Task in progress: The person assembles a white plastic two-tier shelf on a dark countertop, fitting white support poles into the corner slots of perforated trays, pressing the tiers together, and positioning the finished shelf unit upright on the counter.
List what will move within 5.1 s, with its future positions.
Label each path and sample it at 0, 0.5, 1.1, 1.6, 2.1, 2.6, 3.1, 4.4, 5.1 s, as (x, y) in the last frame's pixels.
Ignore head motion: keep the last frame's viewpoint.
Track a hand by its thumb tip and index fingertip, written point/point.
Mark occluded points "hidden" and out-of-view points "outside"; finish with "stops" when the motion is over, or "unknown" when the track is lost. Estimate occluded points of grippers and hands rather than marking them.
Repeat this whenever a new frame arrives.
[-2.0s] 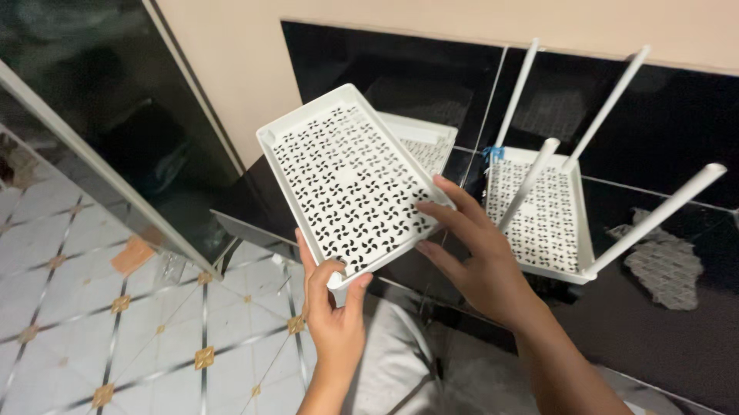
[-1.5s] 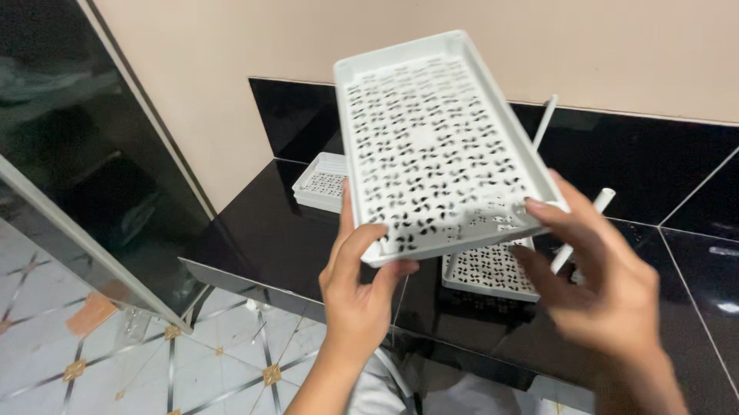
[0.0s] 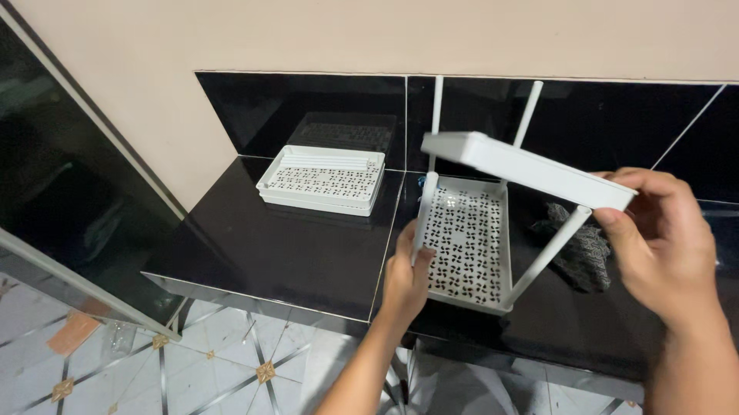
white perforated tray: (525, 171) (655, 130) (578, 224) (577, 235) (556, 239) (501, 258) (502, 254) (542, 245) (543, 244)
wheeled white tray with four poles and yellow tape: (462, 242) (408, 260) (371, 221) (376, 224) (376, 227) (387, 220) (385, 220) stops
left hand: (426, 247)/(417, 219) (407, 222)/(400, 178) (438, 276)/(456, 237) (443, 292)/(457, 258) (448, 302)/(461, 268) (490, 315)/(492, 271) (496, 297)/(523, 274) (535, 303)/(537, 282) (536, 303)/(538, 285)
right hand: (603, 206)/(620, 180) (728, 280)/(730, 252) (608, 330)/(625, 317) (564, 326)/(575, 314) (555, 335)/(559, 323) (524, 336)/(529, 309) (476, 315)/(470, 308) (568, 314)/(562, 290) (557, 308)/(554, 286)

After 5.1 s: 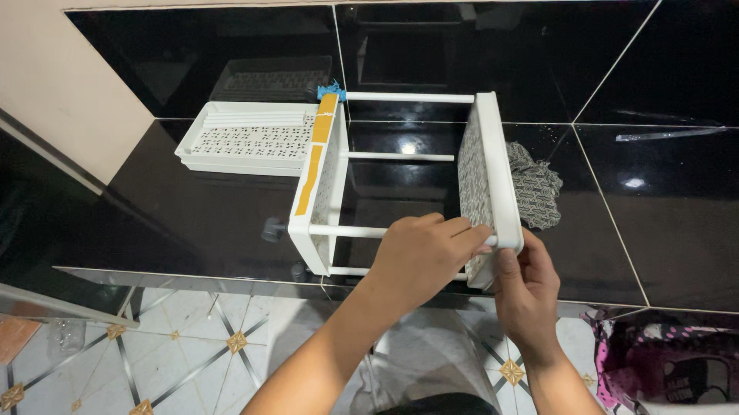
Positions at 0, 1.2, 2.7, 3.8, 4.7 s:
white perforated tray: (490, 187) (482, 187) (489, 186) (488, 206) (469, 171)
wheeled white tray with four poles and yellow tape: (322, 182) (316, 179) (313, 186) (294, 192) (295, 156)
left hand: (483, 252)/(484, 233) (446, 304)/(448, 280) (450, 288)/(458, 277) (449, 291)/(465, 269) (391, 265)/(391, 242)
right hand: (505, 253)/(503, 230) (479, 290)/(485, 268) (492, 284)/(486, 275) (494, 285)/(518, 255) (447, 260)/(449, 252)

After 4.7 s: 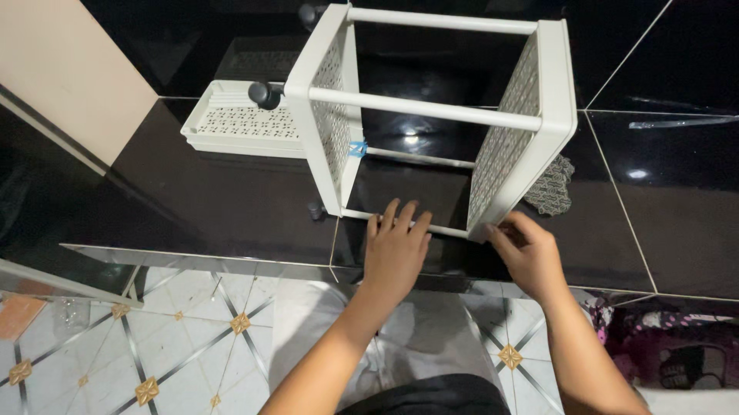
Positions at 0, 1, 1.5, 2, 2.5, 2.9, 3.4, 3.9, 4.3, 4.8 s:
white perforated tray: (520, 133) (537, 157) (529, 164) (523, 160) (519, 159) (515, 155) (550, 157) (540, 133) (476, 66) (478, 45)
wheeled white tray with four poles and yellow tape: (326, 115) (353, 143) (350, 150) (351, 149) (347, 151) (345, 149) (359, 150) (383, 173) (436, 189) (442, 177)
left hand: (429, 236)/(429, 211) (510, 232)/(505, 211) (513, 220)/(509, 206) (477, 272)/(478, 245) (463, 260)/(458, 253) (465, 257)/(462, 251) (498, 286)/(483, 261) (476, 282)/(471, 252) (347, 181)/(362, 183) (363, 218)/(325, 194)
right hand: (488, 232)/(490, 223) (550, 235)/(552, 203) (546, 224)/(539, 214) (509, 259)/(514, 235) (505, 266)/(503, 253) (502, 261)/(499, 251) (538, 279)/(544, 266) (651, 208)/(673, 185) (540, 199)/(564, 164) (522, 223)/(568, 199)

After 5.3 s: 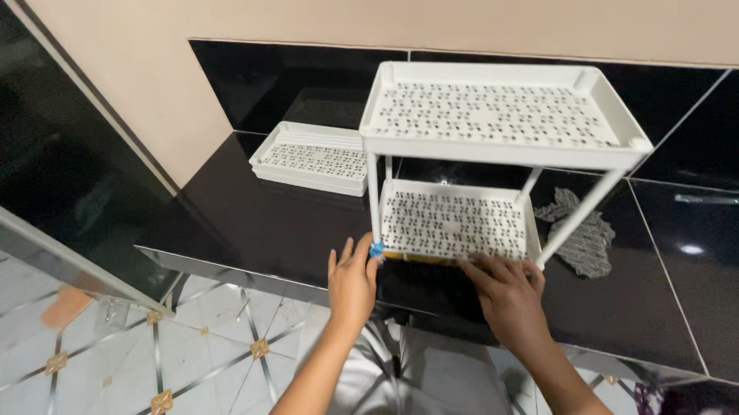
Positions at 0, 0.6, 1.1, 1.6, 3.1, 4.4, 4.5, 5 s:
white perforated tray: (497, 113) (496, 130) (496, 118) (502, 116) (484, 220) stops
white perforated tray: (313, 156) (313, 156) (313, 156) (298, 200) (334, 331) (330, 339) stops
white support pole: hidden hidden hidden hidden (340, 301) (443, 229) (444, 226) (434, 224)
left hand: (377, 257)/(372, 234) (400, 271)/(363, 224) (397, 265)/(370, 218) (328, 230)/(334, 218) (397, 399)/(410, 383) (411, 413)/(400, 387) stops
right hand: (478, 288)/(460, 261) (476, 285)/(460, 258) (489, 281)/(466, 249) (484, 280)/(468, 250) (404, 318)/(391, 298) (409, 234)/(420, 258) (411, 230)/(421, 258) (407, 229)/(413, 258)

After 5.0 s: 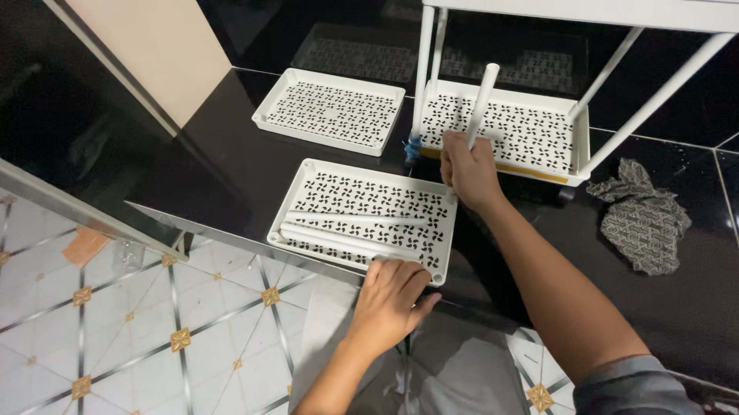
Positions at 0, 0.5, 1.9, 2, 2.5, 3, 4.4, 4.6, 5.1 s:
white perforated tray: (365, 219) (363, 218) (355, 229) (357, 229) (361, 229) (362, 228) (368, 224) (367, 226) (370, 241)
white support pole: (475, 127) (481, 128) (475, 147) (475, 147) (475, 147) (475, 147) (475, 147) (475, 147) (481, 153)
white support pole: (356, 219) (356, 219) (379, 196) (428, 209) (486, 237) (471, 234) (484, 233) (475, 226) (493, 252)
left hand: (437, 298)/(428, 276) (438, 299)/(430, 279) (435, 298)/(428, 285) (439, 299)/(427, 290) (437, 298)/(428, 288) (436, 298)/(429, 285) (433, 298)/(430, 282) (440, 292)/(431, 281) (351, 243)/(340, 226)
right hand: (447, 128)/(450, 159) (453, 142)/(459, 169) (396, 224)/(393, 210) (413, 237)/(424, 230) (445, 234)/(449, 269) (435, 236)/(441, 270) (446, 236)/(453, 268) (440, 247)/(462, 271) (448, 262)/(463, 288)

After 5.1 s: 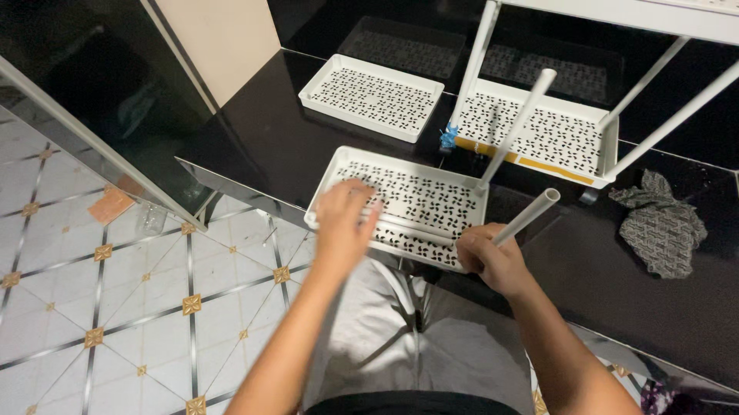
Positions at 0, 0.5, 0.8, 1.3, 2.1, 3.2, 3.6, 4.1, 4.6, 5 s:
white perforated tray: (398, 207) (376, 213) (351, 213) (362, 207) (367, 194) (369, 196) (366, 191) (360, 190) (360, 188) (355, 173)
white support pole: (516, 127) (446, 95) (380, 81) (336, 78) (288, 87) (285, 85) (266, 90) (264, 89) (264, 90) (223, 101)
white support pole: (512, 228) (490, 180) (455, 139) (435, 91) (384, 69) (381, 65) (356, 59) (353, 58) (351, 57) (311, 31)
white support pole: (398, 224) (368, 239) (361, 235) (395, 215) (388, 193) (295, 198) (330, 201) (313, 209) (335, 206) (346, 221)
white support pole: (395, 231) (373, 246) (367, 241) (404, 218) (401, 188) (377, 176) (376, 158) (375, 158) (374, 159) (362, 120)
left hand: (380, 207)/(373, 191) (327, 283)/(314, 251) (340, 283)/(316, 266) (393, 273)/(366, 267) (398, 231)/(381, 234) (336, 253)/(336, 248) (344, 262)/(340, 253) (352, 251)/(346, 247) (357, 257)/(353, 238) (365, 253)/(360, 239)
right hand: (467, 236)/(477, 262) (459, 194)/(463, 204) (450, 205)/(471, 168) (396, 246)/(399, 232) (413, 206)/(410, 197) (384, 193)/(393, 186) (379, 176)/(387, 167) (376, 174)/(384, 160) (375, 172)/(383, 159) (374, 149)/(378, 136)

